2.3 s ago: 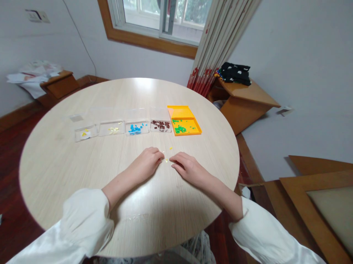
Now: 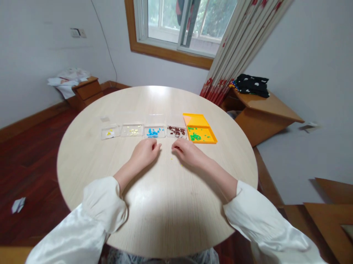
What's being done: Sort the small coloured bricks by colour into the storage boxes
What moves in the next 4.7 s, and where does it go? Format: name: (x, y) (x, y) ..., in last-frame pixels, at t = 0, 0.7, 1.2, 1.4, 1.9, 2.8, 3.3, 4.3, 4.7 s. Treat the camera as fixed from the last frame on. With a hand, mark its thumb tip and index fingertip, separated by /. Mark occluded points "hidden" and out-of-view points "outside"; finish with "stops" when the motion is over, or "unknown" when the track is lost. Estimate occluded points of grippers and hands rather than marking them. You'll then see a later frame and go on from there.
small clear labelled box of yellow bricks: (111, 132) (111, 132) (111, 132) (111, 132) (111, 132) (111, 132) (115, 143) (142, 162) (141, 163)
left hand: (159, 145)/(156, 153) (131, 128)/(130, 135) (127, 131)/(127, 130) (127, 131)/(129, 131) (127, 131)/(127, 132) (104, 133)/(104, 134) (109, 148)/(110, 151) (139, 171)/(139, 174) (137, 172)/(137, 175)
right hand: (173, 149)/(171, 152) (173, 137)/(169, 140) (186, 159)/(183, 160) (187, 160)/(183, 161) (189, 157)/(184, 155) (173, 158)/(170, 163) (172, 159)/(170, 163) (146, 157)/(142, 161) (183, 156)/(179, 158)

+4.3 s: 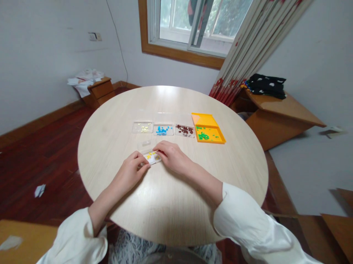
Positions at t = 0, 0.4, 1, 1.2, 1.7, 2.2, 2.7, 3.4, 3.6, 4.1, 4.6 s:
small clear labelled box of yellow bricks: (151, 157) (151, 158) (152, 156) (152, 157) (152, 157) (152, 158) (137, 152) (117, 140) stops
left hand: (149, 165)/(148, 168) (148, 165)/(146, 168) (149, 165)/(145, 165) (146, 164)/(138, 160) (152, 165)/(145, 138) (149, 166)/(152, 159) (131, 159)/(133, 155) (114, 148)/(115, 143) (125, 143)/(121, 130) (151, 137)/(152, 120) (155, 140)/(157, 129)
right hand: (156, 152)/(152, 155) (191, 154)/(187, 155) (187, 161)/(185, 164) (169, 157)/(168, 159) (161, 166)/(161, 139) (158, 165)/(149, 157) (143, 140)/(135, 113) (140, 140)/(135, 130) (141, 135)/(138, 114) (161, 142)/(160, 130) (182, 130)/(183, 122)

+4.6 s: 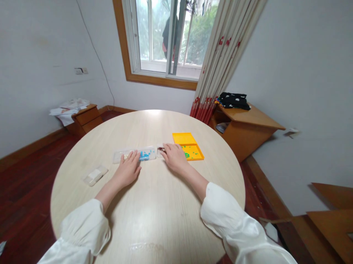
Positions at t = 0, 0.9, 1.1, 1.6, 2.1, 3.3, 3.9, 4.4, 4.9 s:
clear box of pale yellow bricks: (122, 156) (122, 156) (122, 156) (122, 156) (122, 156) (122, 156) (142, 154) (194, 149) (200, 148)
clear box of blue bricks: (146, 154) (146, 154) (146, 154) (146, 154) (148, 154) (202, 154) (199, 156) stops
orange-yellow box of green bricks: (190, 151) (188, 151) (190, 152) (194, 155) (194, 153) (195, 160) stops
left hand: (138, 165)/(141, 153) (184, 179)/(185, 164) (184, 174)/(188, 165) (168, 159)/(170, 151) (147, 160)/(147, 145) (190, 152)/(191, 138) (142, 157)/(143, 141) (189, 161)/(195, 135) (104, 178)/(97, 160)
right hand: (162, 152)/(163, 145) (194, 142)/(196, 136) (199, 143)/(198, 136) (203, 152)/(198, 145) (179, 160)/(177, 148) (202, 169)/(210, 141) (196, 162)/(200, 142) (196, 160)/(195, 143) (201, 158)/(199, 137)

